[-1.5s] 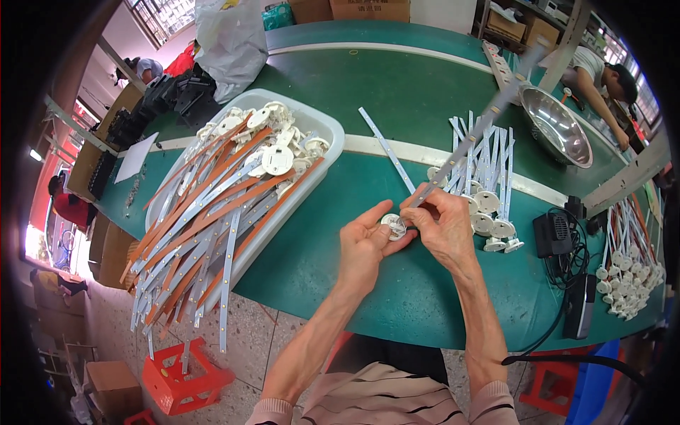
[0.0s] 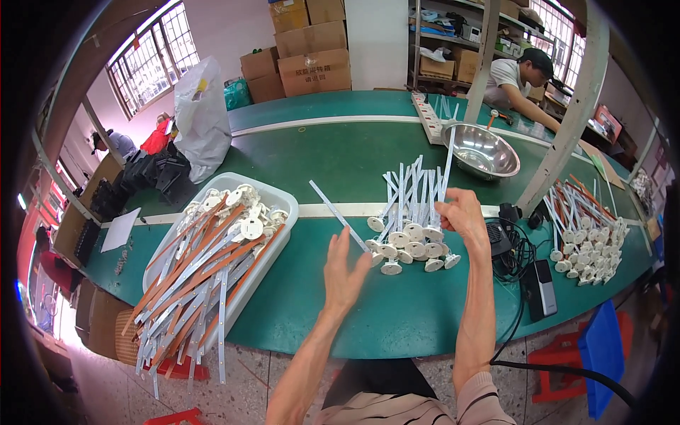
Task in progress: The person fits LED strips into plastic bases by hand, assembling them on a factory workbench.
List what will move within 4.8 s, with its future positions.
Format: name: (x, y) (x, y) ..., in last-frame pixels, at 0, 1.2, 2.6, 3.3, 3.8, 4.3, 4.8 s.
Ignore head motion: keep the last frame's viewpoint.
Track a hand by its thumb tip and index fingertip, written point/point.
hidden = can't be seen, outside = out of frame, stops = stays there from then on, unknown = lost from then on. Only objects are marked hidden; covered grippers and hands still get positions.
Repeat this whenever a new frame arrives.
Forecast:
LED strip with round white base: (446, 175) (455, 210) stops
orange-backed LED strip with round white base: (340, 218) (355, 210) stops
LED strip with round white base: hidden (190, 265) (410, 167) (413, 191) (431, 203) (431, 206) (435, 201)
left hand: (368, 255)/(345, 231) (373, 252)/(359, 229) (349, 256)/(343, 240) (355, 264)/(346, 245) (354, 262)/(353, 242) (354, 263)/(360, 252) (359, 265)/(358, 255)
right hand: (439, 208)/(443, 200) (243, 235)/(234, 222) (365, 240)/(368, 234) (368, 243)/(371, 234) (373, 244)/(375, 233) (372, 242)/(371, 235) (371, 246)/(370, 239)

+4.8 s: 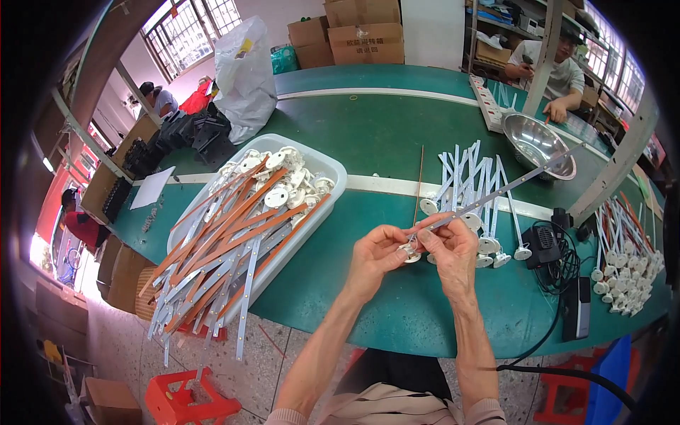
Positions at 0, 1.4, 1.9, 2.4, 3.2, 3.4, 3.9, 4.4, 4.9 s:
LED strip with round white base: (497, 193) (491, 194) (496, 189) (496, 183) (491, 218) (467, 203) (458, 158) (445, 150) (437, 145)
left hand: (406, 250)/(406, 238) (400, 241)/(411, 231) (406, 247)/(414, 228) (405, 248)/(411, 229) (398, 251)/(402, 224) (398, 251)/(399, 223) (397, 248)/(398, 222) (395, 249)/(393, 217) (398, 249)/(394, 215)
right hand: (423, 231)/(423, 223) (418, 237)/(418, 230) (418, 238)/(419, 231) (416, 242)/(415, 237) (408, 242)/(407, 242) (407, 241)/(405, 241) (405, 236)/(406, 232) stops

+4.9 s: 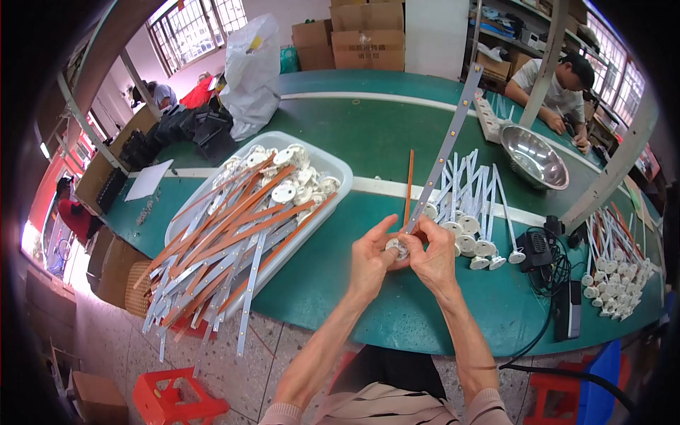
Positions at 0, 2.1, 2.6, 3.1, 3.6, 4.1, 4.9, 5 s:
LED strip with round white base: (445, 151) (385, 188) stops
LED strip with round white base: hidden (244, 237) (268, 258) (317, 124) (483, 180) (494, 193) (498, 206) (498, 208)
left hand: (401, 249)/(397, 216) (405, 247)/(401, 211) (406, 231)/(397, 211) (391, 236)/(391, 217) (381, 245)/(384, 213) (387, 236)/(392, 219) (398, 240)/(404, 221) (398, 240)/(404, 223)
right hand: (407, 236)/(412, 236) (312, 213)/(307, 205) (341, 220)/(337, 216) (371, 233)/(380, 227) (409, 220)/(411, 215) (415, 222)/(417, 218) (420, 230)/(419, 216) (420, 231)/(419, 215)

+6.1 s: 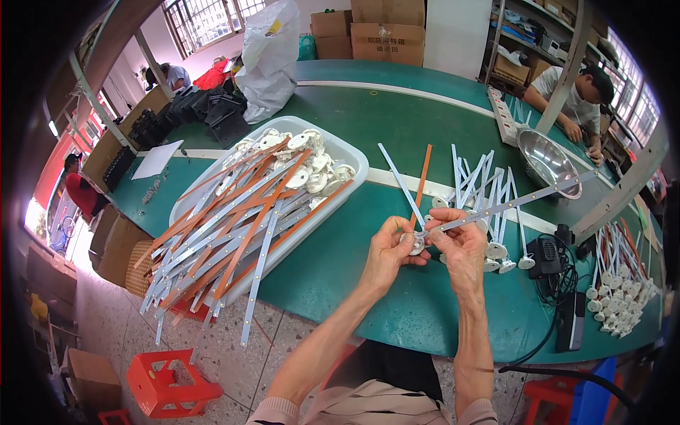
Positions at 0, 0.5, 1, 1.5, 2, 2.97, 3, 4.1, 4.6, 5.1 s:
LED strip with round white base: (508, 205) (509, 200) (509, 194) (512, 197) (514, 215) (507, 209) (510, 208) (492, 218) (475, 203) (513, 166)
left hand: (414, 232)/(415, 234) (418, 246)/(424, 222) (416, 247)/(423, 224) (415, 245)/(421, 223) (411, 244)/(416, 221) (409, 245)/(423, 224) (409, 245)/(424, 224) (412, 239)/(418, 218) (409, 240)/(406, 207) (406, 223)/(386, 201)
right hand: (434, 233)/(433, 213) (434, 233)/(432, 216) (429, 237)/(427, 222) (425, 236)/(424, 227) (422, 237)/(420, 231) (424, 239)/(421, 227) (424, 239)/(421, 228) (423, 234)/(423, 233) (422, 227)/(423, 223) (492, 205)/(501, 188)

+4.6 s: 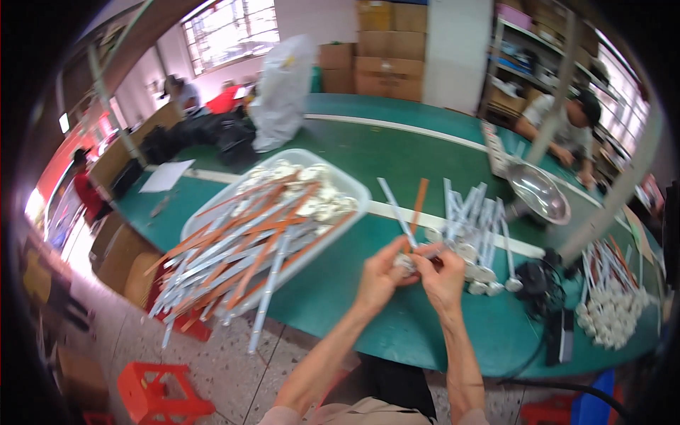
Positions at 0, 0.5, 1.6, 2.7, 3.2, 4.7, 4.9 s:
orange-backed LED strip with round white base: (418, 212) (418, 212) (430, 226) (436, 222) stops
LED strip with round white base: (397, 212) (397, 212) (430, 222) stops
LED strip with round white base: (467, 234) (503, 199) hidden hidden hidden hidden hidden
LED strip with round white base: hidden hidden hidden (253, 225) (420, 91) (484, 182) (491, 195)
left hand: (408, 267)/(406, 238) (405, 252)/(388, 232) (422, 260)/(412, 233) (420, 263)/(415, 249) (415, 259)/(409, 241) (408, 264)/(413, 258) (414, 269)/(419, 263)
right hand: (420, 256)/(420, 251) (484, 235)/(493, 219) (478, 223)/(481, 213) (307, 183)/(303, 183) (393, 129)/(382, 131) (425, 244)/(425, 238) (436, 243)/(435, 238)

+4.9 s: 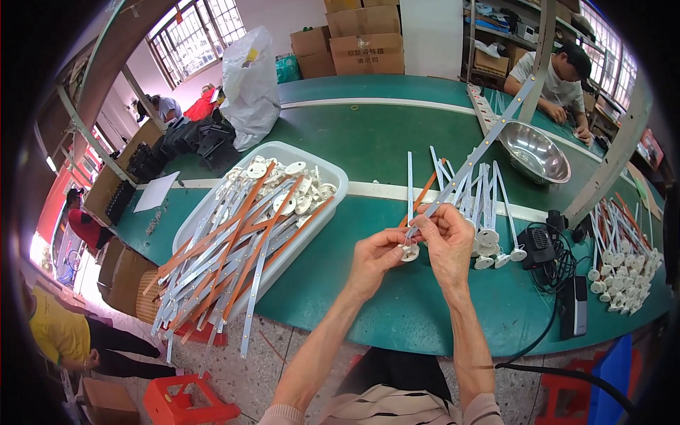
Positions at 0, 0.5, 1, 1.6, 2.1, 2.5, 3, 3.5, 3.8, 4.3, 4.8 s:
LED strip with round white base: (474, 157) (480, 167) (486, 173) (499, 195) (489, 201) (494, 187) (486, 183) (474, 174) stops
left hand: (401, 248)/(406, 241) (407, 254)/(406, 237) (410, 253)/(411, 236) (414, 254)/(413, 228) (408, 244)/(410, 223) (402, 244)/(402, 239) (398, 241)/(401, 242) (397, 240)/(404, 240) (398, 247)/(412, 234) (403, 255)/(414, 234) (404, 262)/(414, 237)
right hand: (418, 218)/(417, 213) (422, 221)/(423, 220) (429, 219)/(430, 219) (443, 217)/(443, 216) (430, 226)/(431, 224) (421, 227)/(423, 225) (424, 222)/(425, 222) (415, 228)/(416, 227) stops

